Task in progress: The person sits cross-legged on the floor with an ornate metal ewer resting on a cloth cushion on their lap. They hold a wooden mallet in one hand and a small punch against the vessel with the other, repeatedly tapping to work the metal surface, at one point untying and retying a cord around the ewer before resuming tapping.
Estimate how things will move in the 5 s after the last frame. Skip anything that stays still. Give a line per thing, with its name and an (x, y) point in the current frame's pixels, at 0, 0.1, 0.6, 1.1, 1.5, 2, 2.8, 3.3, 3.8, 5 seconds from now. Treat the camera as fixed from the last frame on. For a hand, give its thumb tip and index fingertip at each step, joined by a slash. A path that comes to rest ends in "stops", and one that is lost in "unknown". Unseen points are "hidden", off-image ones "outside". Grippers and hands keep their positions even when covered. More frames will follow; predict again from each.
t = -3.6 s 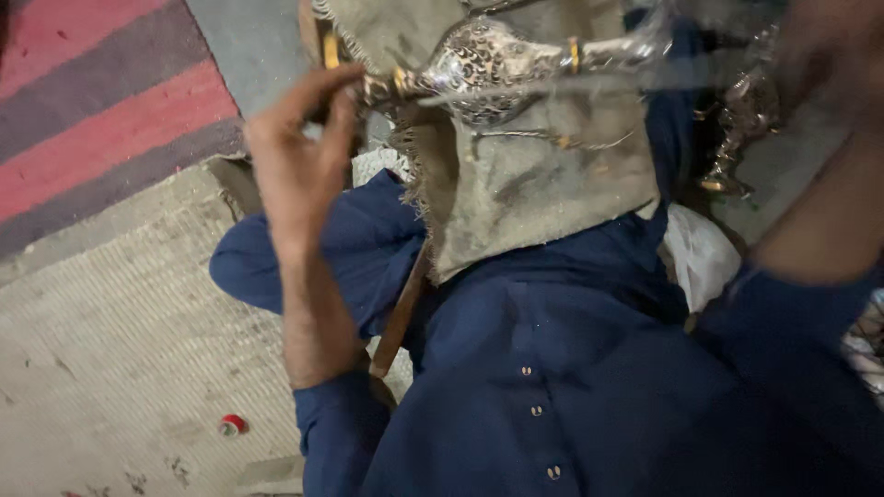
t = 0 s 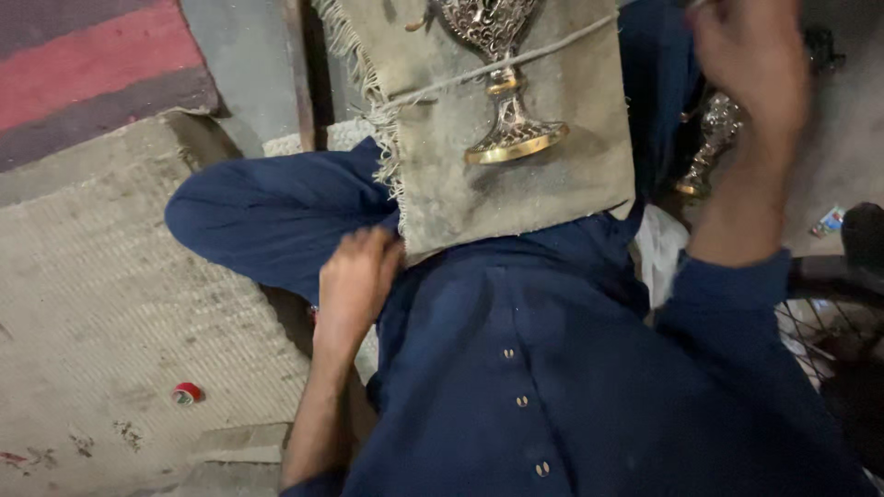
wooden mallet: hidden hidden (303, 240) (307, 127) (345, 96) (393, 77) (387, 61) (331, 61) (400, 57) (311, 69)
small metal punch: hidden (678, 20) (532, 64) (506, 61) (507, 60) hidden hidden (508, 64) hidden (538, 86)
left hand: (399, 246)/(389, 235) (404, 269)/(387, 244) (308, 232)/(314, 231) (353, 199)/(323, 145) (345, 158)/(329, 95) (337, 123)/(329, 34) (316, 96)/(325, 29) (312, 106)/(324, 35) (316, 89)/(318, 26) (314, 114)/(294, 37)

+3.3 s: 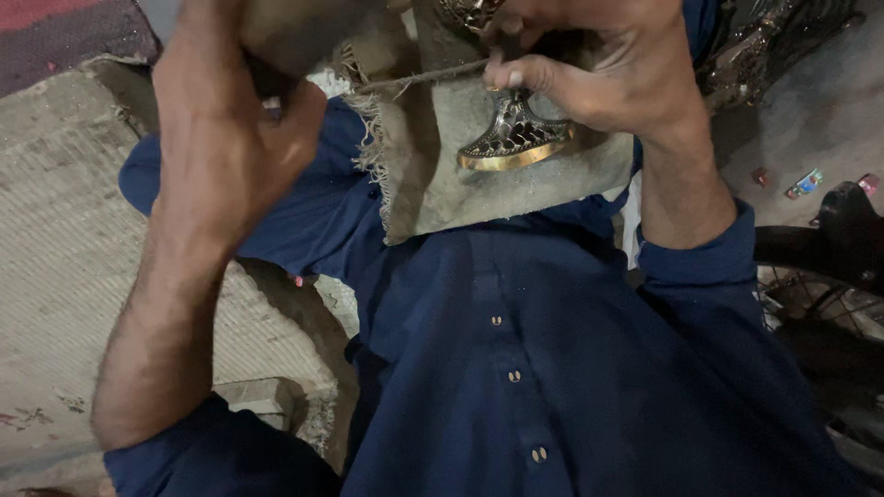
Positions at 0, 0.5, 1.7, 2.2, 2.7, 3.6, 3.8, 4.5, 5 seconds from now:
wooden mallet: (297, 39) (382, 36) (275, 53) (274, 98) (318, 82) (320, 52) (309, 45) (350, 39) (363, 43)
small metal punch: (510, 44) hidden (542, 74) (498, 56) (497, 53) (491, 46) (489, 48) stops
left hand: (278, 92)/(287, 13) (282, 73)/(280, 3) (283, 108)/(250, 22) (329, 154)/(299, 113) (316, 140)/(290, 75) (313, 113)/(300, 31) (308, 102)/(285, 20) (307, 94)/outside (297, 96)/(303, 9)
right hand: (504, 80)/(520, 53) (509, 75)/(519, 44) (550, 38)/(551, 42) (508, 81)/(499, 53) (503, 82)/(508, 55) (494, 77)/(498, 38) (493, 80)/(499, 52) (491, 81)/(490, 50) (496, 78)/(491, 46)

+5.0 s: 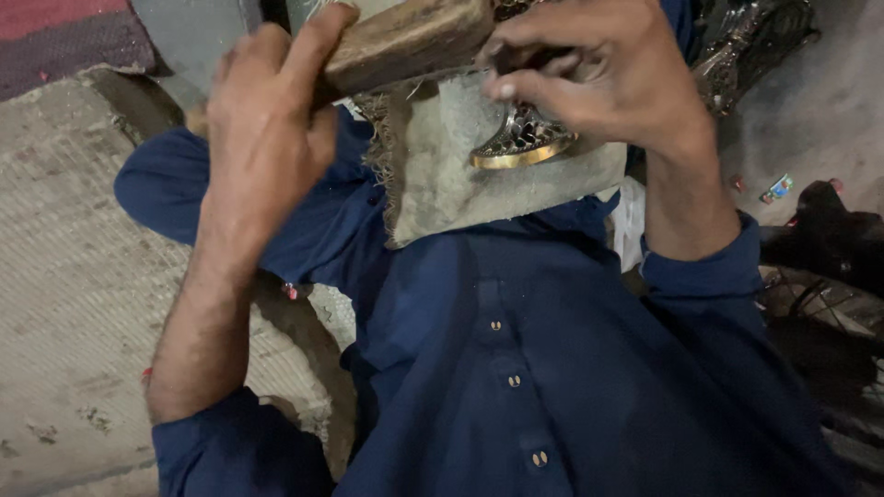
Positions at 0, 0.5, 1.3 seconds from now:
wooden mallet: (380, 52) (328, 69) (274, 72)
small metal punch: (503, 62) (503, 56) (612, 34)
left hand: (312, 104)/(327, 20) (333, 123)/(307, 28) (299, 154)/(274, 87)
right hand: (505, 84)/(502, 55) (500, 85)/(502, 59) outside/(636, 2)

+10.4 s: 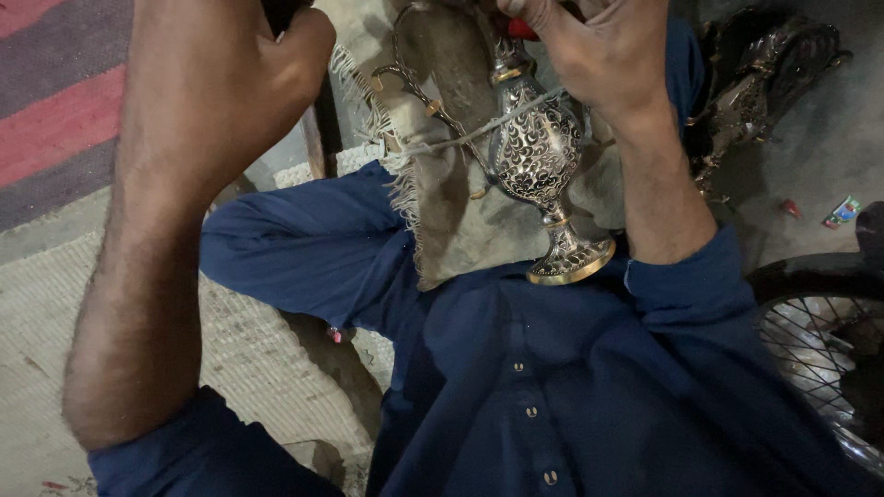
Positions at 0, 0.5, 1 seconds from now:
wooden mallet: (280, 14) (82, 35) (196, 65)
left hand: (280, 38)/(278, 35) (260, 22)/(283, 8) (359, 97)/(314, 47)
right hand: outside/(515, 2) outside/(513, 11) outside/(542, 11)

